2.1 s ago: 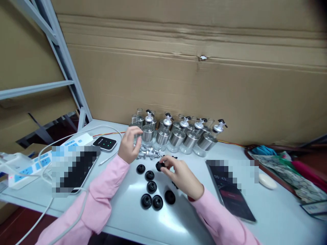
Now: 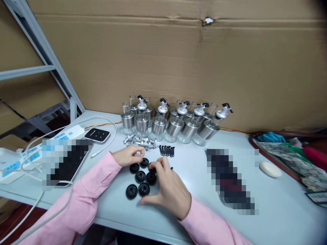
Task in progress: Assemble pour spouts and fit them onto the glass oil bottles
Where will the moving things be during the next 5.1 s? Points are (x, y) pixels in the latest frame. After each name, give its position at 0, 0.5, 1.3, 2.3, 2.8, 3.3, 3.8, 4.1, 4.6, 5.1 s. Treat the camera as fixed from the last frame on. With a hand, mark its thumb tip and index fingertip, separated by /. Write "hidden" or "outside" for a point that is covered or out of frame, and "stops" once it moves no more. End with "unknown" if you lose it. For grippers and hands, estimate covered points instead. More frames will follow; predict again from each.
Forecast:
silver pour spout body: hidden hidden (148, 145) (163, 154) (163, 156) (163, 157) (165, 164) (166, 164) (166, 167) (168, 168)
small black spout cap: hidden hidden hidden hidden (170, 168) (174, 160) (173, 157) (175, 157) (173, 160) (175, 161)
left hand: (146, 164)/(142, 160) (133, 188)/(145, 163) (144, 149)/(147, 149) (163, 166)/(165, 160) (163, 166)/(167, 159) (163, 167)/(167, 160) (164, 173)/(169, 164) (163, 174)/(171, 166) (163, 176)/(171, 169) (165, 177)/(170, 169)
right hand: (141, 204)/(149, 170) (147, 181)/(151, 160) (160, 142)/(160, 144) (173, 161)/(170, 163) (174, 167)/(168, 167) (176, 161)/(175, 162) (174, 158)/(169, 156) (176, 158)/(176, 156) (174, 161)/(178, 164) (177, 159)/(165, 160)

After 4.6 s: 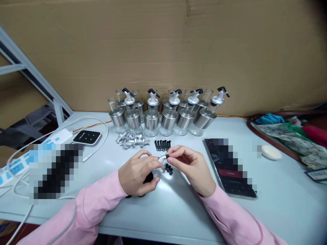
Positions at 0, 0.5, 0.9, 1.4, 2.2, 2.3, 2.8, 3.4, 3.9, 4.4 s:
silver pour spout body: (160, 165) (161, 166) (162, 168) (173, 163) (162, 161) (161, 160) (178, 142) (181, 158) (177, 167) hidden
black ribbed stopper: (149, 165) (149, 165) (149, 165) (149, 165) (149, 165) (149, 165) (150, 162) (156, 157) (160, 161) (157, 153)
small black spout cap: (167, 157) (169, 157) (169, 160) (177, 151) (156, 168) (156, 167) hidden hidden hidden hidden
left hand: (157, 175)/(165, 167) (159, 176)/(164, 168) (158, 180)/(162, 169) (145, 164)/(147, 163) (147, 162)/(145, 163) (146, 161)/(145, 163) (147, 157)/(147, 161) (148, 154)/(152, 157) (150, 164)/(162, 165) (146, 158)/(159, 160)
right hand: (167, 158)/(172, 160) (171, 156)/(158, 158) (170, 158)/(161, 161) (176, 148)/(170, 152) (164, 161)/(163, 157) (163, 161)/(162, 158) (181, 144)/(182, 147) (169, 157)/(169, 156) (164, 159)/(163, 162) (180, 152)/(173, 146)

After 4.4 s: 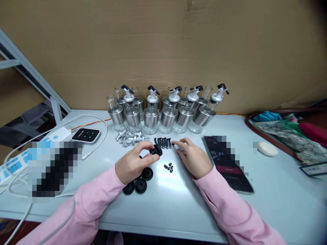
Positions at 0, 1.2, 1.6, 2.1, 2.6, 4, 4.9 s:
left hand: (146, 155)/(159, 157) (147, 154)/(153, 155) (146, 154)/(153, 155) (145, 154)/(153, 155) (146, 154)/(153, 155) (148, 155)/(155, 156) (153, 156)/(155, 154)
right hand: (179, 149)/(172, 143) (162, 164)/(159, 161) (156, 167)/(158, 166) (171, 151)/(169, 154) (168, 163)/(165, 161) (172, 158)/(165, 159) (180, 152)/(173, 145)

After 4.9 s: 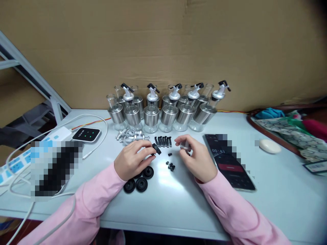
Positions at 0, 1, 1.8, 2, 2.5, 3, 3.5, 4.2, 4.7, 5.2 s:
silver pour spout body: (185, 147) (178, 155) (176, 159) (178, 147) (168, 150) (167, 149) (167, 151) (168, 154) (161, 148) (161, 148)
black ribbed stopper: (156, 149) (155, 149) (156, 149) (156, 149) (156, 149) (156, 148) (161, 152) (162, 160) (158, 155) (159, 157)
left hand: (153, 155)/(155, 153) (152, 155)/(155, 152) (152, 154)/(155, 153) (152, 155)/(155, 152) (152, 154)/(155, 151) (150, 152)/(155, 148) (149, 157)/(159, 154) (159, 165)/(165, 150) (156, 160)/(165, 143) (160, 168)/(164, 146)
right hand: (181, 151)/(174, 144) (175, 155)/(170, 156) (177, 160)/(165, 158) (174, 152)/(171, 139) (169, 153)/(167, 140) (172, 152)/(169, 142) (174, 145)/(170, 145) (173, 146)/(167, 143) (165, 159)/(162, 139) (164, 164)/(160, 148)

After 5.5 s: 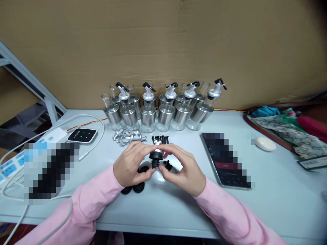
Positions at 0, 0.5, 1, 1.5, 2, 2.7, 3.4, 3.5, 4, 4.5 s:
silver pour spout body: (157, 148) (156, 150) (156, 150) (155, 150) (156, 152) (154, 153) (155, 156) (155, 156) (155, 159) (157, 151)
black ribbed stopper: (156, 159) (156, 160) (155, 161) (155, 160) (155, 163) (154, 163) (156, 166) (155, 166) (156, 168) (157, 161)
left hand: (154, 166)/(160, 148) (152, 166)/(159, 153) (153, 170)/(159, 154) (149, 169)/(158, 154) (151, 167)/(157, 155) (150, 169)/(156, 157) (152, 169)/(155, 160) (152, 170)/(156, 161) (152, 170)/(155, 166) (152, 163)/(158, 153)
right hand: (162, 165)/(154, 150) (162, 168)/(153, 151) (163, 168)/(154, 150) (161, 167)/(154, 152) (161, 170)/(154, 154) (162, 170)/(154, 157) (163, 171)/(155, 161) (163, 171)/(155, 162) (163, 171)/(156, 165) (164, 164)/(162, 156)

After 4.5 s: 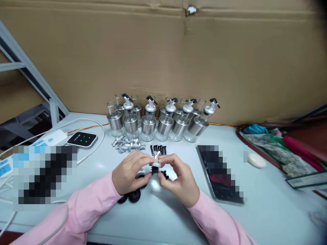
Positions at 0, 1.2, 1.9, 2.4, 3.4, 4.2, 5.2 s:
silver pour spout body: (156, 160) (146, 152) (153, 157) (154, 158) (152, 160) (153, 160) (155, 166)
black ribbed stopper: (155, 169) (144, 162) (150, 166) (150, 168) (148, 169) (149, 171) (151, 177)
black spout lever: (166, 150) (168, 152) (160, 153) (157, 153) (158, 156) (157, 154) (157, 159)
left hand: (151, 171)/(157, 162) (140, 165)/(153, 158) (144, 167)/(156, 163) (145, 168)/(159, 165) (145, 169)/(157, 165) (144, 169)/(157, 167) (144, 176)/(159, 173)
right hand: (162, 173)/(161, 165) (173, 156)/(169, 157) (162, 155)/(165, 155) (159, 158)/(160, 156) (157, 162)/(161, 163) (160, 160)/(163, 160) (160, 165)/(154, 166)

